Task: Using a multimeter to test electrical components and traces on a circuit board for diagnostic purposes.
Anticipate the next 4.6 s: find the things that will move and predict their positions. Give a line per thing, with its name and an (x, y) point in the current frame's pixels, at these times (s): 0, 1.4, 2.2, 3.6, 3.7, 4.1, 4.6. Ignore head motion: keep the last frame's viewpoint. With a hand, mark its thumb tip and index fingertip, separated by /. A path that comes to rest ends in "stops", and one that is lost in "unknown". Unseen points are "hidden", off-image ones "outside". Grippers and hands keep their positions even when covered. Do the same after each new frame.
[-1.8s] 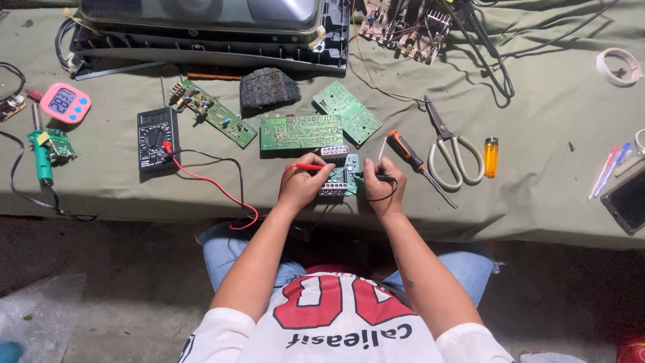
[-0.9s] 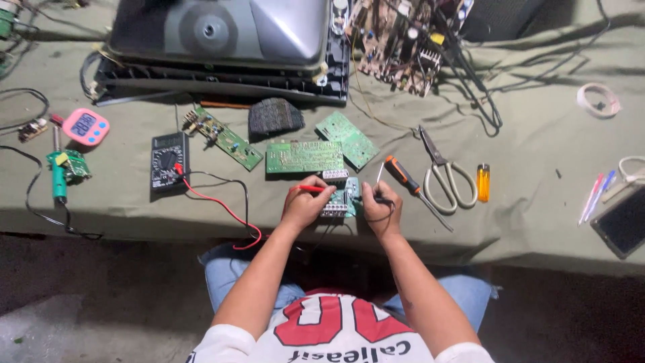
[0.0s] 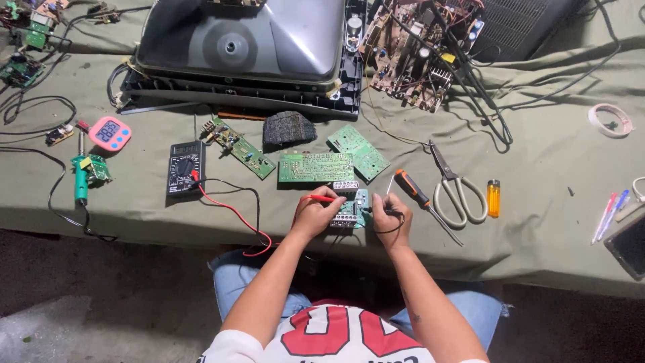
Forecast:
red multimeter probe: (324, 199) (323, 200) (322, 200) (319, 232) (321, 230) (310, 196) (321, 197)
black multimeter probe: (387, 211) (390, 213) (391, 213) (372, 240) (370, 236) (383, 212) (374, 209)
left hand: (343, 199)/(338, 200) (343, 201)/(338, 201) (343, 201)/(338, 201) (335, 225)/(333, 224) (337, 223)/(335, 223) (326, 190)/(323, 188) (337, 189)/(334, 186)
right hand: (377, 195)/(382, 214) (378, 195)/(383, 214) (380, 194)/(385, 212) (357, 228)/(358, 223) (355, 227)/(356, 221) (371, 198)/(368, 195) (363, 196)/(362, 193)

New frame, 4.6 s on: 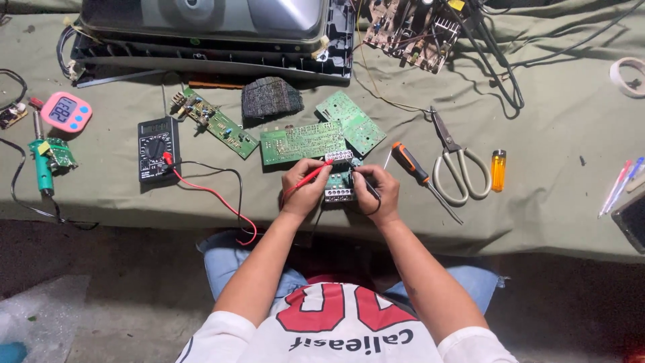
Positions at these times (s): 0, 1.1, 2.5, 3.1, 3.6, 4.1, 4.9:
black multimeter probe: (369, 187) (383, 178) stops
right hand: (356, 173)/(355, 169) (375, 157)/(376, 172) (363, 162)/(372, 174) (370, 160)/(375, 175) stops

